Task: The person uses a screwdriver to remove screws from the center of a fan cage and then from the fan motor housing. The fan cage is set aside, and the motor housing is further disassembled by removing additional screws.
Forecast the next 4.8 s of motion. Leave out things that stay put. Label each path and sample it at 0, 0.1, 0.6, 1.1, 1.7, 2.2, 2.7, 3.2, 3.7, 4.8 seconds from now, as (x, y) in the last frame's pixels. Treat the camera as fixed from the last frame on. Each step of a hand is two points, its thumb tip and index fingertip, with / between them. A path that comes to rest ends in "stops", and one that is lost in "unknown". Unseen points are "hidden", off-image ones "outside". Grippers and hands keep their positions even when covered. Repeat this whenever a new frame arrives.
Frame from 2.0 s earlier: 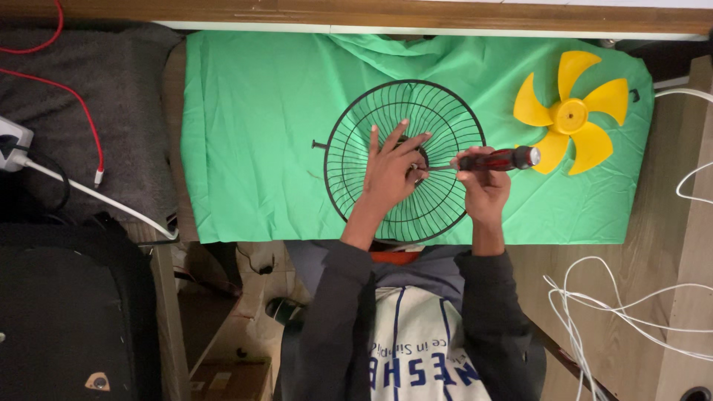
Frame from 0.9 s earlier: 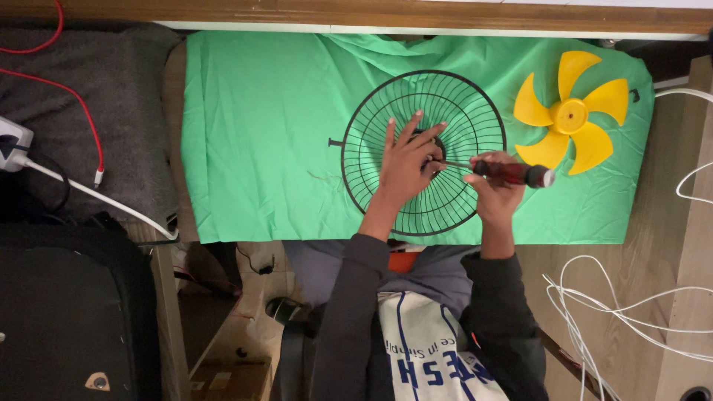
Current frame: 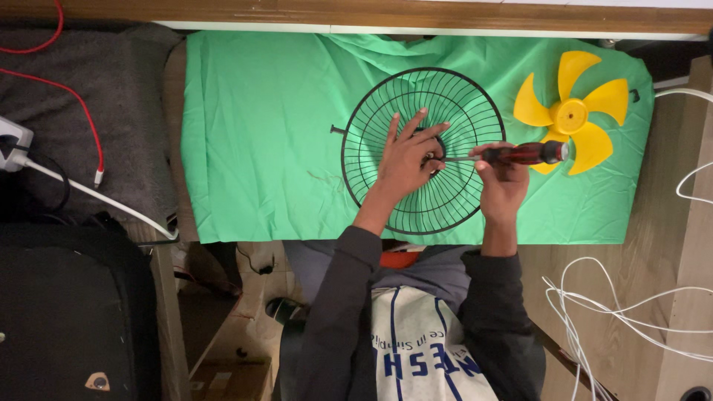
black wire fan cage: (423, 151) (423, 151) (421, 153) (422, 154) (359, 97) (236, 105) (252, 118) stops
red and black screwdriver: (504, 155) (504, 157) (539, 155) (541, 155) (538, 150) (477, 143) (478, 150) (515, 158) (510, 153) (503, 140)
left hand: (442, 166)/(432, 162) (444, 167)/(439, 157) (372, 127)/(344, 101) (363, 150)/(374, 138) (292, 141)/(313, 119) (257, 171)/(246, 151) (398, 149)/(390, 126) (447, 174)/(417, 128) (452, 164)/(444, 136) (447, 171)/(440, 141)
right hand: (476, 164)/(494, 145) (474, 160)/(498, 145) (528, 152)/(539, 146) (541, 152)/(537, 145) (549, 150)/(548, 139) (465, 145)/(471, 132) (462, 152)/(469, 137) (502, 155)/(511, 146) (484, 153)/(501, 139) (502, 141)/(582, 116)

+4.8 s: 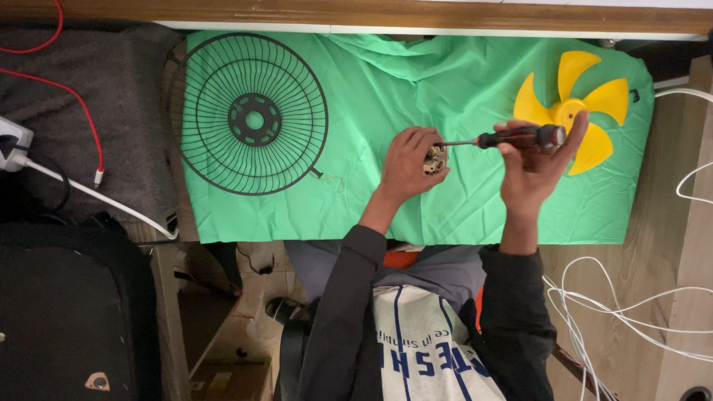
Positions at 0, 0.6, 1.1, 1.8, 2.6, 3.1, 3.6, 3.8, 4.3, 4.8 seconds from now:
red and black screwdriver: (502, 139) (487, 146) (492, 142) (499, 140) (502, 138) (503, 142) (502, 146) stops
left hand: (447, 170)/(439, 141) (444, 173)/(437, 141) (444, 168)/(438, 135) (441, 148)/(435, 142) (446, 151)/(436, 143) (450, 169)/(436, 147) (439, 177)/(439, 156) (441, 171)/(441, 152) (429, 161)/(435, 143) (449, 158)/(439, 148)
right hand: (501, 140)/(582, 115) (480, 152)/(532, 138) (489, 153)/(539, 133) (510, 147)/(556, 128) (519, 155)/(569, 119) (512, 147)/(570, 122) (507, 152)/(565, 122) (504, 148)/(557, 130) (508, 150)/(557, 132) (516, 152)/(568, 121)

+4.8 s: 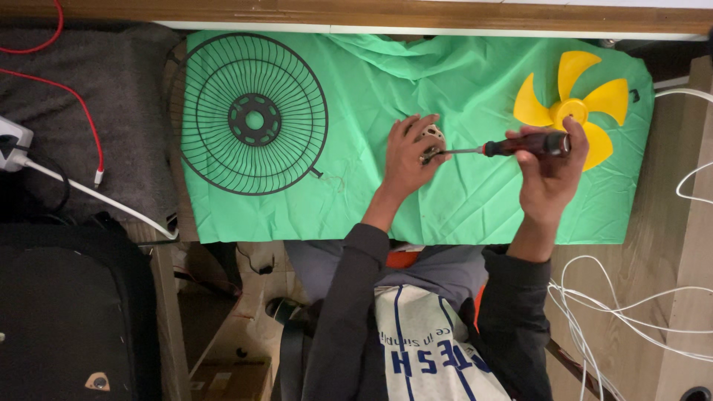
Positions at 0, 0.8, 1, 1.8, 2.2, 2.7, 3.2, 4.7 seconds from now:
right hand: (517, 151)/(569, 121) (516, 157)/(571, 124) (510, 147)/(567, 125) (508, 153)/(577, 113) (506, 140)/(565, 112) (514, 151)/(567, 113) (501, 165)/(523, 137) (486, 163)/(503, 137)

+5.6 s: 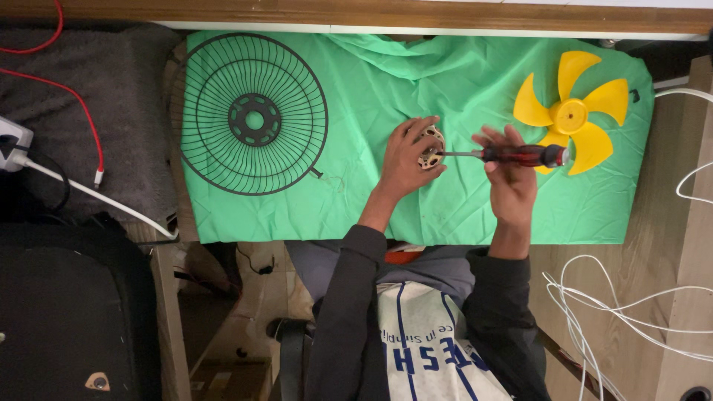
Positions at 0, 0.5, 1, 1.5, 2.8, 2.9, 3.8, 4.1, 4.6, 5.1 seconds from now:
red and black screwdriver: (506, 155) (506, 154) (512, 155) (510, 168) (482, 176) (486, 173) (485, 177) (487, 170) (483, 164) (502, 163)
left hand: (443, 170)/(437, 151) (439, 174)/(437, 144) (428, 171)/(424, 121) (423, 179)/(415, 125) (423, 167)/(436, 132) (422, 168)/(432, 135) (430, 175)/(434, 132) (418, 171)/(428, 134) (444, 170)/(442, 135) (436, 168)/(439, 131)
right hand: (486, 168)/(509, 135) (490, 166)/(513, 137) (493, 159)/(513, 138) (490, 172)/(512, 153) (461, 178)/(475, 167) (465, 173)/(473, 165) (463, 181)/(477, 168) (465, 175)/(481, 156) (454, 169)/(473, 158) (488, 171)/(511, 149)

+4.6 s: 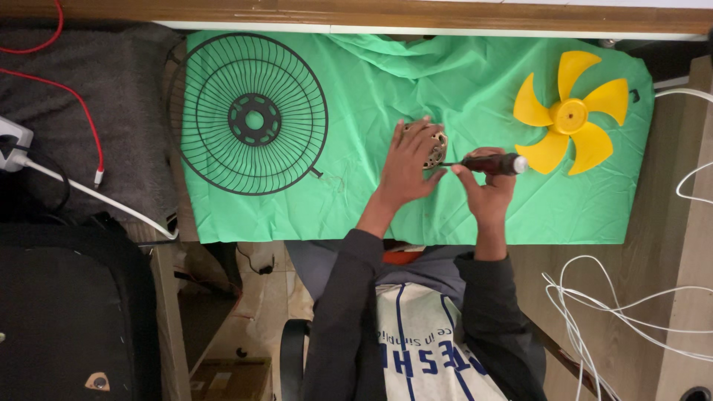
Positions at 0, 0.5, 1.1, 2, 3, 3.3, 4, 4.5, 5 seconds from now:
red and black screwdriver: (481, 164) (501, 163) (503, 165) (500, 163) (496, 167) (497, 167) (519, 170) (529, 164) (531, 169)
left hand: (443, 170)/(441, 135) (435, 168)/(438, 131) (437, 167)/(435, 139) (438, 170)/(428, 137) (430, 169)/(426, 165) (430, 172)/(408, 139) (444, 171)/(428, 135) (433, 169)/(422, 154) (437, 170)/(419, 147)
right hand: (453, 169)/(472, 158) (486, 171)/(509, 149) (490, 171)/(515, 149) (497, 160)/(521, 143) (496, 170)/(522, 148) (501, 171)/(522, 149) (527, 171)/(552, 158) (544, 168)/(564, 156) (550, 168)/(567, 160)

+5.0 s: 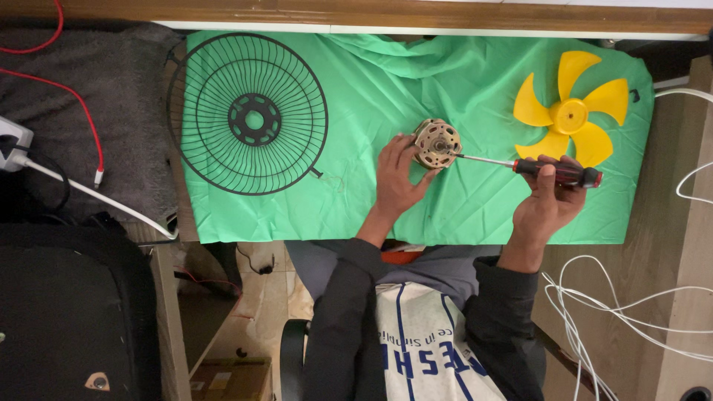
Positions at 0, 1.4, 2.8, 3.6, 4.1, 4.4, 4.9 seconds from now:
red and black screwdriver: (530, 168) (525, 160) (520, 170) (511, 167) (501, 162) (504, 164) (507, 164)
left hand: (436, 169)/(419, 147) (420, 161)/(416, 131) (421, 160)/(420, 136) (441, 167)/(441, 160) (450, 165)/(445, 157) (448, 167)/(445, 158) (449, 168)/(438, 162)
right hand: (549, 167)/(567, 159) (542, 166)/(560, 157) (536, 171)/(556, 161) (514, 166)/(583, 155) (503, 170)/(554, 141) (505, 164)/(562, 147) (516, 163)/(570, 143)

